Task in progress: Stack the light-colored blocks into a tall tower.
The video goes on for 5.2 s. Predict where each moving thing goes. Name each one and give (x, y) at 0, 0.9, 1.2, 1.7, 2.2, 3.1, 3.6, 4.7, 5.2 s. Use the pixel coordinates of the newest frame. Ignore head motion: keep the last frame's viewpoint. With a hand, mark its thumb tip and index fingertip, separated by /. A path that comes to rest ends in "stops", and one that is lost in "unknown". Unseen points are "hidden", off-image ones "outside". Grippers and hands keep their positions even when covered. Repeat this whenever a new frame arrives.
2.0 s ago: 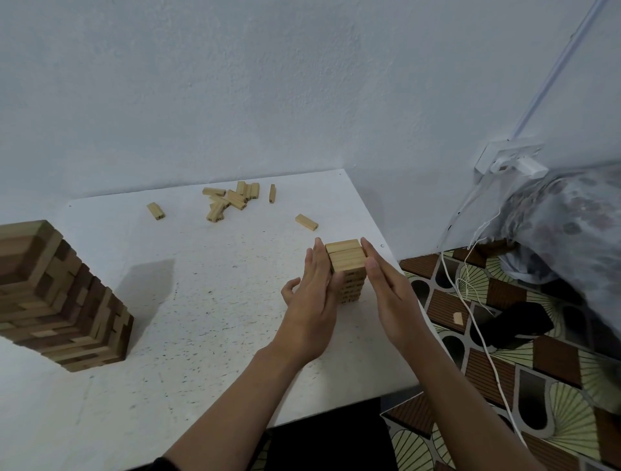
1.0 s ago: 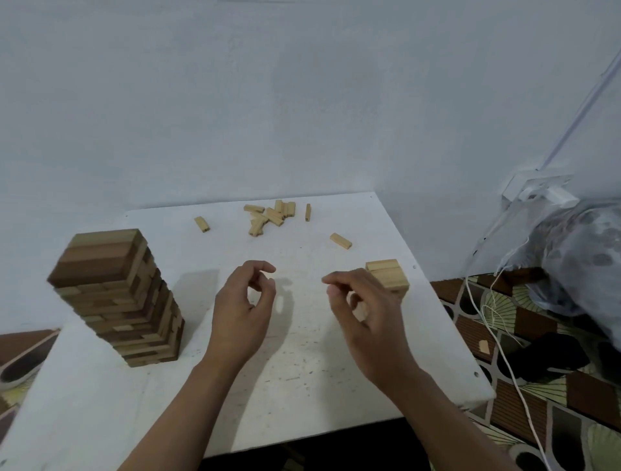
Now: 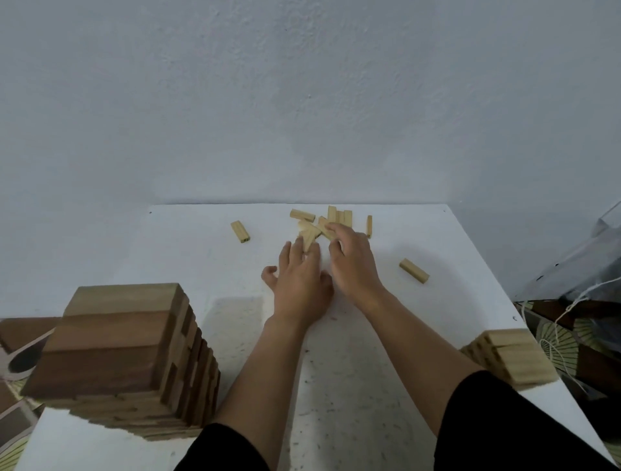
row of three light wooden blocks: (309, 234) (305, 263) (316, 306) (332, 423) (330, 441) (334, 444) (431, 432) (525, 349) (525, 351)
left hand: (319, 271)/(315, 239) (326, 300)/(315, 264) (322, 355)/(325, 316) outside/(339, 443) outside/(310, 392) outside/(331, 418) outside/(426, 393) (547, 374)/(505, 315) (543, 374)/(501, 311)
right hand: (337, 240)/(326, 223) (328, 276)/(315, 261) (347, 332)/(327, 312) outside/(341, 436) outside/(343, 385) outside/(326, 410) (434, 470)/(414, 381) (545, 379)/(504, 315) (555, 384)/(504, 314)

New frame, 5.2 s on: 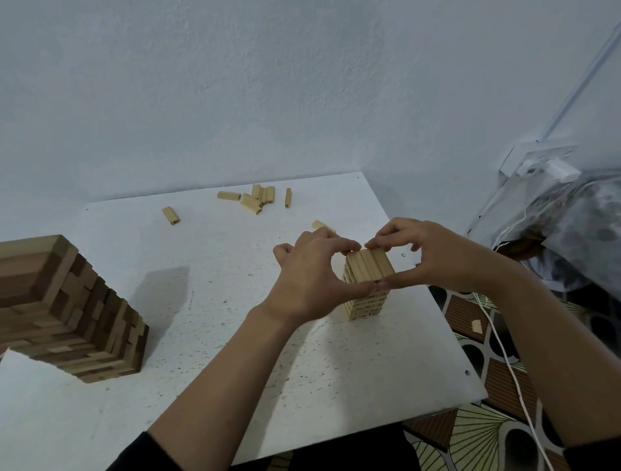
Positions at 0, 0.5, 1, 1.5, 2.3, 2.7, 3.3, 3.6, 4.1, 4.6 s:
light wooden block: (320, 226) (320, 226) (320, 226) (320, 226) (310, 243) (272, 264) (248, 285) stops
light wooden block: (251, 202) (251, 202) (251, 202) (251, 202) (246, 240) (225, 274) stops
light wooden block: (249, 206) (249, 206) (249, 206) (249, 206) (249, 206) (249, 206) (249, 206) (249, 206) (250, 201) (258, 216)
left hand: (378, 279)/(359, 241) (378, 276)/(359, 236) (265, 247)/(268, 255) (273, 223)/(266, 206) (247, 258)/(256, 255) (228, 289)/(244, 283) (228, 291)/(237, 279) (222, 285)/(234, 280) (232, 295)/(242, 281) (231, 294)/(241, 282)
right hand: (380, 283)/(361, 243) (381, 277)/(367, 234) (382, 224)/(377, 226) (341, 226)/(333, 225) (319, 238)/(315, 241) (279, 264)/(292, 269) (255, 247)/(251, 250) (256, 214)/(254, 199) (255, 217)/(259, 222) (258, 226)/(257, 224)

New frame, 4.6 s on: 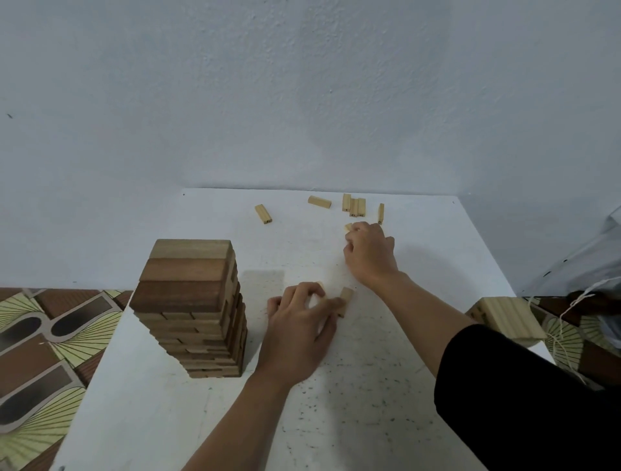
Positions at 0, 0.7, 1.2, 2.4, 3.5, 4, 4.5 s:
light wooden block: (344, 300) (345, 298) (346, 313) (348, 347) (349, 361) stops
light wooden block: (320, 286) (330, 297) (337, 306) (342, 339) (351, 349) stops
light wooden block: (350, 228) (354, 273) (357, 315) (356, 357) (348, 372) stops
left hand: (332, 312)/(340, 300) (338, 326)/(339, 303) (336, 329)/(346, 316) (337, 358)/(352, 325) (350, 383)/(349, 340) (336, 382)/(316, 333) (333, 381)/(322, 336)
right hand: (353, 240)/(348, 236) (376, 301)/(366, 294) (354, 328)/(358, 299) (335, 362)/(367, 356) (370, 382)/(366, 346) stops

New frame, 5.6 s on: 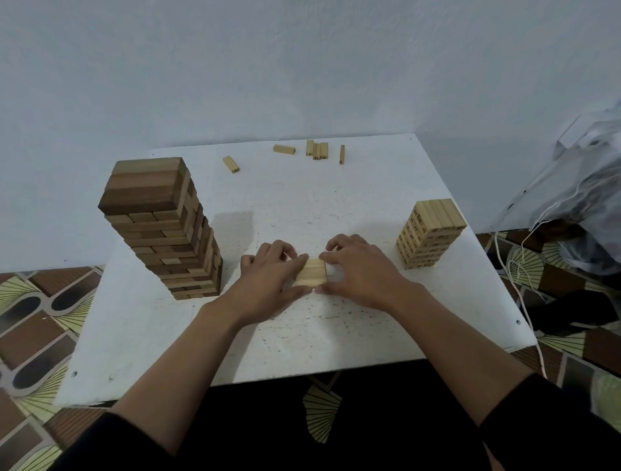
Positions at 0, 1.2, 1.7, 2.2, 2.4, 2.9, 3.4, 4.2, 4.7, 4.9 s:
light wooden block: (310, 273) (313, 276) (355, 207) (449, 201) (449, 205) (446, 209) stops
light wooden block: (312, 263) (313, 266) (354, 195) (446, 190) (446, 194) (441, 199) stops
light wooden block: (310, 282) (312, 285) (355, 218) (452, 211) (453, 214) (450, 219) stops
left hand: (311, 283)/(312, 254) (311, 291)/(309, 269) (353, 227)/(350, 199) (456, 214)/(441, 193) (458, 217)/(439, 197) (455, 219)/(436, 201) (454, 221)/(432, 188) (302, 183)/(308, 176) (324, 176)/(324, 154) (330, 176)/(321, 146)
right hand: (313, 285)/(317, 257) (313, 292)/(323, 268) (357, 227)/(360, 194) (452, 220)/(446, 190) (453, 225)/(447, 192) (450, 226)/(444, 193) (450, 229)/(441, 187) (343, 170)/(337, 164) (335, 147)/(337, 141) (331, 152)/(333, 148)

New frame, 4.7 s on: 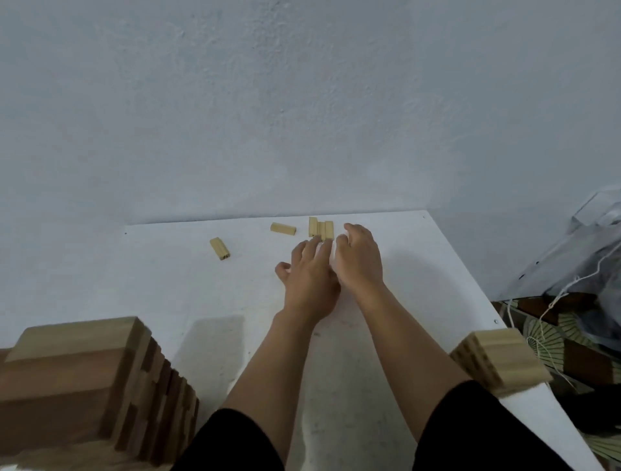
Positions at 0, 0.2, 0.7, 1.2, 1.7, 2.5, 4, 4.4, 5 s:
row of three light wooden blocks: (327, 230) (329, 227) (336, 259) (326, 378) (324, 434) (324, 432) (521, 345) (509, 344) (505, 345)
left hand: (332, 267)/(332, 239) (337, 262)/(327, 227) (344, 297)/(340, 261) (313, 446)/(329, 405) outside/(325, 450) outside/(321, 412) (566, 396)/(540, 342) (557, 388)/(532, 340) (546, 387)/(522, 336)
right hand: (345, 235)/(347, 223) (339, 237)/(340, 229) (340, 262)/(333, 263) (331, 405)/(324, 393) (337, 465)/(339, 421) outside/(321, 421) (540, 376)/(507, 314) (524, 375)/(490, 312) (520, 375)/(486, 311)

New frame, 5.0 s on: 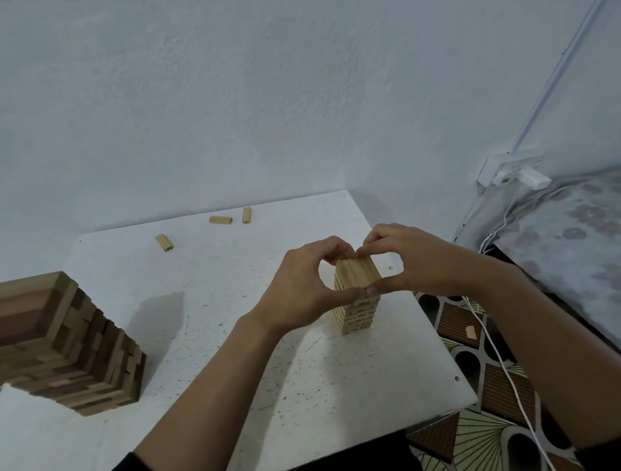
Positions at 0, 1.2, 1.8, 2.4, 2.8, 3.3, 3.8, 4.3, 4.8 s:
light wooden block: (164, 242) (164, 242) (164, 242) (164, 242) (164, 242) (164, 242) (160, 240) (193, 239) (209, 290)
light wooden block: (220, 219) (220, 219) (220, 219) (220, 219) (220, 219) (220, 219) (215, 219) (224, 230) (233, 289)
light wooden block: (246, 215) (246, 215) (246, 215) (246, 215) (246, 215) (246, 215) (249, 219) (251, 223) (259, 279)
left hand: (368, 291)/(355, 260) (319, 269)/(312, 246) (359, 298)/(335, 265) (356, 299)/(335, 264) (291, 304)/(285, 269) (200, 281)/(188, 265) (199, 249)/(171, 234) (212, 255)/(200, 236) (225, 320)/(228, 284)
right hand: (362, 290)/(348, 252) (390, 252)/(374, 243) (389, 277)/(368, 252) (384, 271)/(369, 251) (375, 290)/(359, 280) (234, 255)/(235, 248) (216, 224)/(219, 210) (227, 234)/(227, 226) (241, 301)/(236, 283)

